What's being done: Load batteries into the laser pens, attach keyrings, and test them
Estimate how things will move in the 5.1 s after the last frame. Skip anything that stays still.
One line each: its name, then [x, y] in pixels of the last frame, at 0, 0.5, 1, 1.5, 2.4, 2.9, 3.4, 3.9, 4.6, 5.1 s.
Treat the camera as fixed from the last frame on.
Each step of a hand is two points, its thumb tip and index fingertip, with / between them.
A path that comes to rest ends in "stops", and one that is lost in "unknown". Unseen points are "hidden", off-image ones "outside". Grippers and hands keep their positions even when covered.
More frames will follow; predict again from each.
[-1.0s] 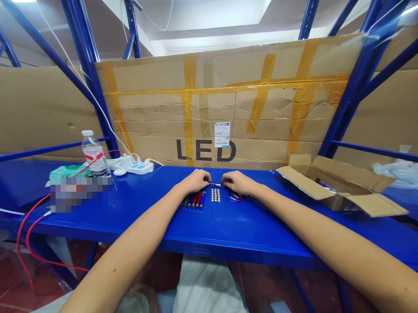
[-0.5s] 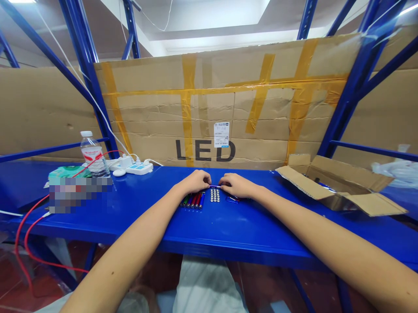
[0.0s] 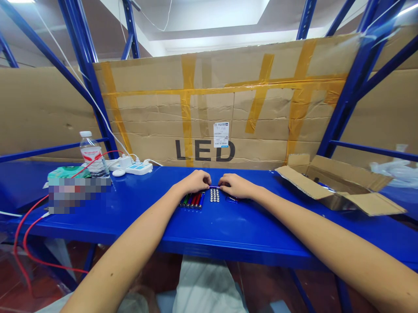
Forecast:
blue laser pen: [202, 199] [202, 199] [202, 199] [203, 198] [232, 195] [231, 193] [230, 188] [228, 191] stops
left hand: [207, 187]/[210, 186] [207, 185]/[210, 185] [204, 186]/[205, 187] [202, 189]/[203, 190] [211, 198]/[213, 198] [209, 201]/[211, 202] [206, 199]/[209, 200] [205, 201]/[208, 200] [206, 202]/[207, 200] [207, 195]/[209, 196]
right hand: [221, 187]/[219, 188] [219, 187]/[218, 185] [217, 187]/[212, 189] [209, 204]/[200, 206] [240, 203]/[243, 198] [237, 201]/[240, 196] [233, 197]/[228, 191] [231, 199]/[231, 198] stops

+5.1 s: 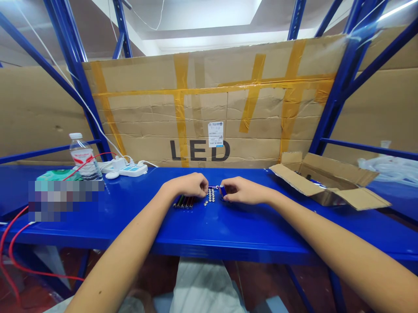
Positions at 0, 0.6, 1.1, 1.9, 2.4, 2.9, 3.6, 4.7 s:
left hand: [202, 195]/[204, 196] [222, 181]/[226, 182] [205, 197]/[208, 199] [208, 202]/[206, 203] [204, 204]/[203, 206] [204, 195]/[206, 197] [218, 183]/[223, 184] [201, 203]/[202, 206]
right hand: [226, 198]/[226, 196] [223, 186]/[222, 187] [226, 189]/[219, 190] [224, 191]/[218, 191] [221, 196]/[218, 197] [218, 197]/[217, 198] [220, 191]/[220, 192] [221, 190]/[217, 190]

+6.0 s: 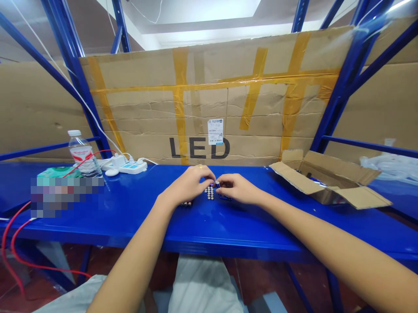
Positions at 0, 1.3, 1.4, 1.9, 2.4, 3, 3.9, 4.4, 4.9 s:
blue laser pen: [218, 184] [219, 180] [220, 178] [223, 175] stops
left hand: [210, 179]/[215, 182] [216, 177]/[217, 178] [216, 175]/[216, 177] [219, 174]/[218, 177] [220, 175]/[219, 177] [220, 175]/[219, 178] [219, 177]/[219, 180] [218, 177]/[219, 179] [218, 173]/[218, 176]
right hand: [217, 190]/[217, 190] [222, 181]/[213, 180] [222, 179]/[213, 175] [226, 177]/[223, 177] [223, 179]/[220, 174] [224, 177]/[220, 179] [224, 178]/[223, 180] [223, 176]/[221, 179] [222, 174]/[220, 177]

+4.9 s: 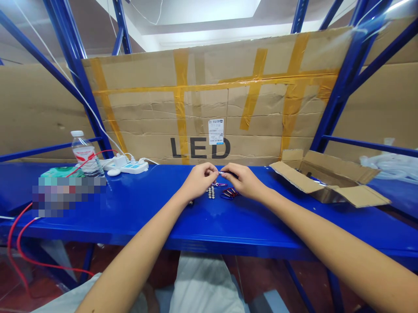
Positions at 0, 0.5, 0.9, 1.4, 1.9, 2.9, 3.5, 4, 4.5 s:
blue laser pen: [223, 174] [226, 176] [225, 177] [227, 176] [225, 177] [225, 178] [226, 174] [226, 177] [233, 183]
left hand: [219, 173]/[219, 175] [222, 174]/[221, 177] [222, 178]/[221, 181] [223, 176]/[221, 178] [223, 178]/[222, 182] [222, 178]/[222, 182] [221, 174]/[220, 177] [222, 176]/[221, 180] [225, 182]/[228, 184]
right hand: [223, 174]/[221, 176] [228, 177]/[225, 179] [225, 179]/[224, 183] [226, 177]/[229, 178] [224, 178]/[228, 181] [223, 175]/[227, 183] [229, 174]/[225, 177] [226, 178]/[225, 182] [230, 183]/[232, 188]

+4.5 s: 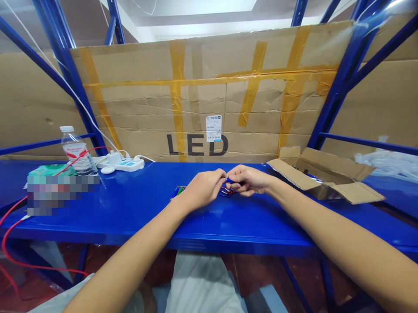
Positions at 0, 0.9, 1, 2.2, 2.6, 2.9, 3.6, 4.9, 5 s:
blue laser pen: [231, 181] [233, 180] [233, 180] [206, 152] [196, 154] [196, 171] [211, 169] stops
left hand: [223, 180]/[226, 182] [224, 178]/[228, 180] [225, 178]/[228, 179] [216, 161]/[203, 142] [205, 161]/[197, 145] [202, 163]/[201, 158] [218, 174]/[220, 170] stops
right hand: [227, 180]/[229, 186] [230, 178]/[234, 184] [230, 178]/[234, 184] [224, 193]/[223, 193] [222, 204]/[224, 205] [223, 205]/[224, 208] [224, 175]/[225, 176] [220, 174]/[219, 178] [220, 174]/[217, 178]

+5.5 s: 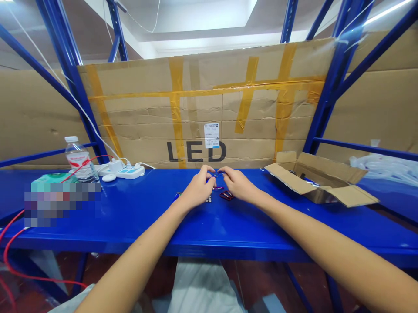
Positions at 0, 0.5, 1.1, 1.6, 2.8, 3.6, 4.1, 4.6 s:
blue laser pen: [213, 174] [213, 178] [208, 176] [211, 177] [217, 180] stops
left hand: [215, 178]/[217, 174] [218, 180]/[219, 176] [212, 177]/[211, 173] [212, 179]/[215, 176] [183, 154]/[201, 161] [183, 156]/[199, 162] stops
right hand: [224, 175]/[216, 173] [220, 177]/[214, 176] [223, 175]/[217, 172] [217, 184]/[215, 179] [217, 185]/[219, 186] stops

